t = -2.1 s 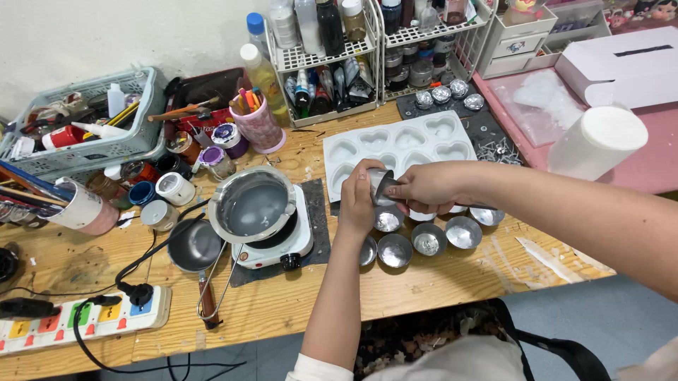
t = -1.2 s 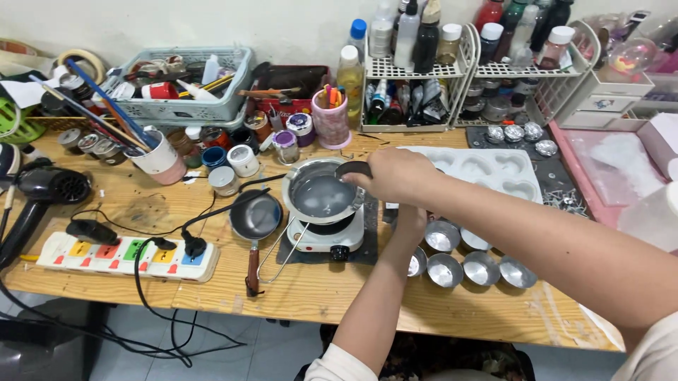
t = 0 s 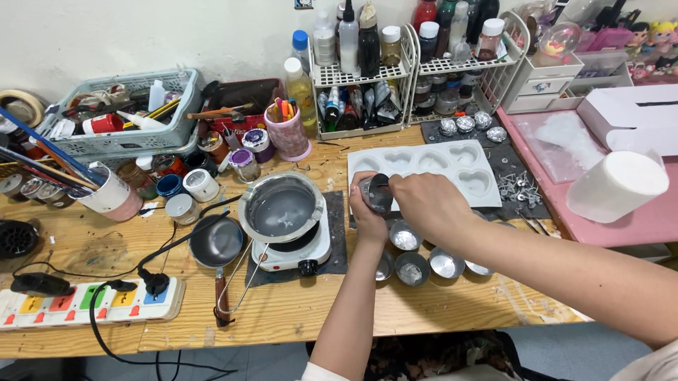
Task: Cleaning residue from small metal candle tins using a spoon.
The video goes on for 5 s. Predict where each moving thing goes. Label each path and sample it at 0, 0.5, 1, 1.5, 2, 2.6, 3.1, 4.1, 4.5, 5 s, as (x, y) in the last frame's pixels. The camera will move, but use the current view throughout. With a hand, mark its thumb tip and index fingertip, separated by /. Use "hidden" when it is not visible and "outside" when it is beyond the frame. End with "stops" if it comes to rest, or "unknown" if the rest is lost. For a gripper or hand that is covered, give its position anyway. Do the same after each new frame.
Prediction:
metal spoon: (383, 185) (387, 184) (390, 186) (393, 187) (374, 177) (325, 164) (418, 186) (392, 193) stops
small metal candle tin: (376, 194) (384, 193) (387, 197) (391, 199) (381, 193) (383, 198) (397, 188) (386, 199) stops
left hand: (354, 185)/(377, 179) (362, 178)/(387, 183) (368, 180)/(394, 191) (370, 180)/(394, 185) (356, 184)/(386, 194) (365, 179)/(391, 188) (372, 180)/(396, 172) (365, 184)/(388, 184) stops
right hand: (407, 195)/(407, 193) (407, 194)/(409, 195) (411, 200)/(410, 201) (396, 195)/(412, 200) (372, 181)/(402, 200) (322, 166)/(348, 166) (441, 193)/(450, 189) (417, 201)/(416, 195) (416, 203)/(414, 199) (420, 202)/(417, 202)

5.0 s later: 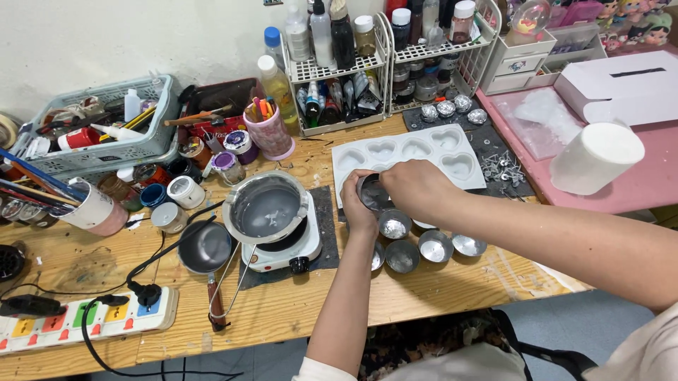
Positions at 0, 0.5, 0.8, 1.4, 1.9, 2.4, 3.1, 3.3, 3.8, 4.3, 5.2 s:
metal spoon: (374, 183) (381, 182) (383, 182) (388, 184) (389, 182) (385, 177) (382, 181) (382, 185) (373, 187) (382, 186) (284, 184)
left hand: (352, 175)/(374, 176) (356, 174)/(375, 175) (358, 174)/(378, 177) stops
right hand: (403, 191)/(400, 191) (385, 183)/(400, 188) (385, 184)/(408, 199) (389, 186)/(403, 195) (389, 184)/(406, 197) (387, 183)/(404, 192) (407, 186)/(405, 185) (406, 189)/(406, 186) (401, 196)/(399, 192) (379, 185)/(404, 206) (280, 195)/(318, 184)

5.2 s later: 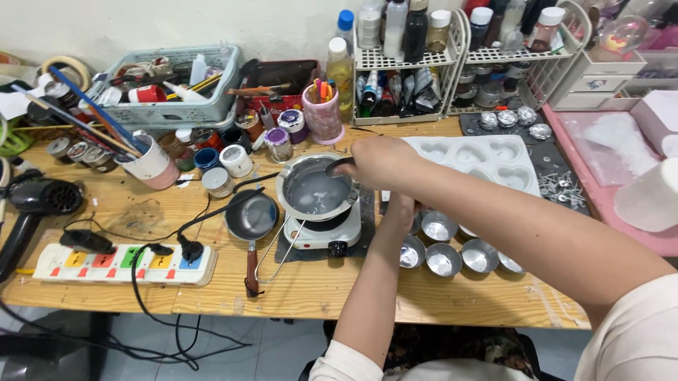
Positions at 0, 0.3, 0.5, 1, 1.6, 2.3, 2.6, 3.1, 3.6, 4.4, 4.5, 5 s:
metal spoon: (340, 166) (415, 141) (451, 171) (431, 172) (430, 180) (442, 176) (438, 175) (425, 174) (428, 185) (440, 184) (440, 184) (452, 192)
small metal candle tin: (421, 185) (419, 183) (426, 180) (423, 177) (423, 186) (429, 188) (430, 183) (420, 180) (423, 186) (435, 189) stops
left hand: (412, 169)/(422, 180) (403, 164)/(427, 170) (405, 166)/(433, 162) (401, 168)/(423, 164) (411, 168)/(428, 181) (416, 170)/(435, 184) (415, 167)/(434, 178) (407, 166)/(425, 177) (409, 167)/(433, 174) stops
right hand: (336, 176)/(372, 172) (428, 142)/(443, 145) (463, 174)/(483, 180) (456, 183)/(459, 180) (455, 187)/(456, 186) (469, 175)/(473, 174) (466, 181)/(471, 181) (449, 183)/(452, 180) (457, 191)/(460, 190) (466, 193)/(466, 193) (466, 197)/(467, 198) (442, 187)/(460, 209)

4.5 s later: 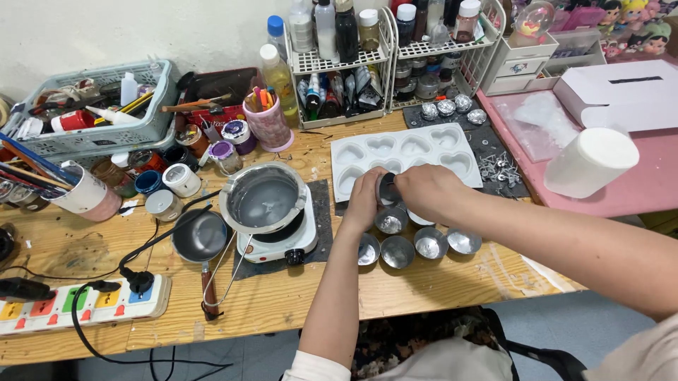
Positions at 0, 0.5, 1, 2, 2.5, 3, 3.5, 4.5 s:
metal spoon: (390, 183) (401, 190) (306, 175) (392, 162) (376, 169) (368, 181) (370, 191) (385, 167)
small metal candle tin: (388, 188) (387, 189) (384, 186) (376, 181) (370, 177) (365, 185) (370, 195) (381, 172)
left hand: (373, 171)/(389, 179) (371, 170)/(385, 178) (350, 165)/(364, 179) (350, 172)/(371, 161) (341, 172)/(363, 162) (347, 171)/(365, 173) (365, 175)/(377, 185) (359, 166)/(380, 155)
right hand: (415, 193)/(416, 194) (392, 186)/(410, 206) (308, 176)/(333, 192) (401, 165)/(418, 166) (399, 178)/(400, 175) (392, 186)/(392, 186) (394, 194)/(395, 190) (409, 174)/(414, 174)

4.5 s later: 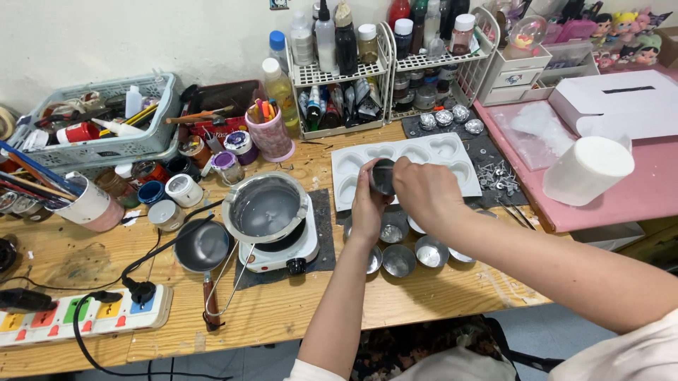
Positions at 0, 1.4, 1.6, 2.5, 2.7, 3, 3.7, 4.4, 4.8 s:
metal spoon: (387, 173) (382, 196) (387, 192) (395, 191) (349, 169) (285, 176) (423, 167) (530, 148) (548, 154)
small metal candle tin: (382, 177) (382, 201) (381, 195) (375, 188) (370, 186) (377, 187) (398, 188) (514, 169) (530, 177)
left hand: (360, 171)/(382, 160) (373, 179)/(386, 197) (367, 176)/(382, 190) (353, 173)/(372, 177) (344, 173)/(371, 180) (364, 173)/(375, 178) (375, 180)/(398, 170) (430, 192)/(434, 187) (509, 243)/(504, 234)
right hand: (410, 179)/(415, 179) (408, 196)/(409, 193) (417, 193)/(419, 192) (382, 182)/(404, 205) (341, 167)/(366, 191) (281, 190)/(315, 176) (415, 184)/(414, 173) (522, 163)/(524, 158) (539, 170)/(541, 166)

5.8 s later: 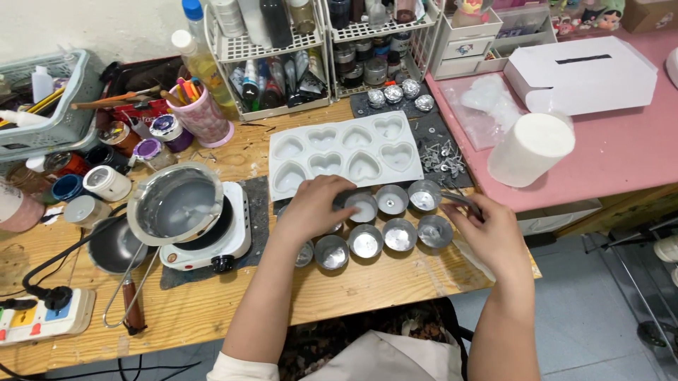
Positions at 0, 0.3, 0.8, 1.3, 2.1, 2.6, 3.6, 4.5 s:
metal spoon: (462, 201) (393, 156) (367, 166) (369, 164) (367, 170) (402, 166) (385, 151) (449, 120)
small metal candle tin: (360, 206) (361, 207) (363, 198) (358, 183) (368, 193) (390, 189) (373, 174) (293, 163)
left hand: (356, 213)/(352, 188) (358, 227)/(353, 191) (358, 219)/(352, 185) (354, 198)/(344, 169) (340, 200)/(343, 193) (333, 201)/(334, 198) (368, 213)/(366, 196) (261, 156)/(293, 145)
right hand: (449, 212)/(458, 208) (385, 162)/(388, 156) (372, 174)/(369, 168) (369, 178)/(376, 172) (378, 189)/(378, 173) (399, 187)/(393, 176) (383, 175)/(386, 170) (445, 112)/(432, 136)

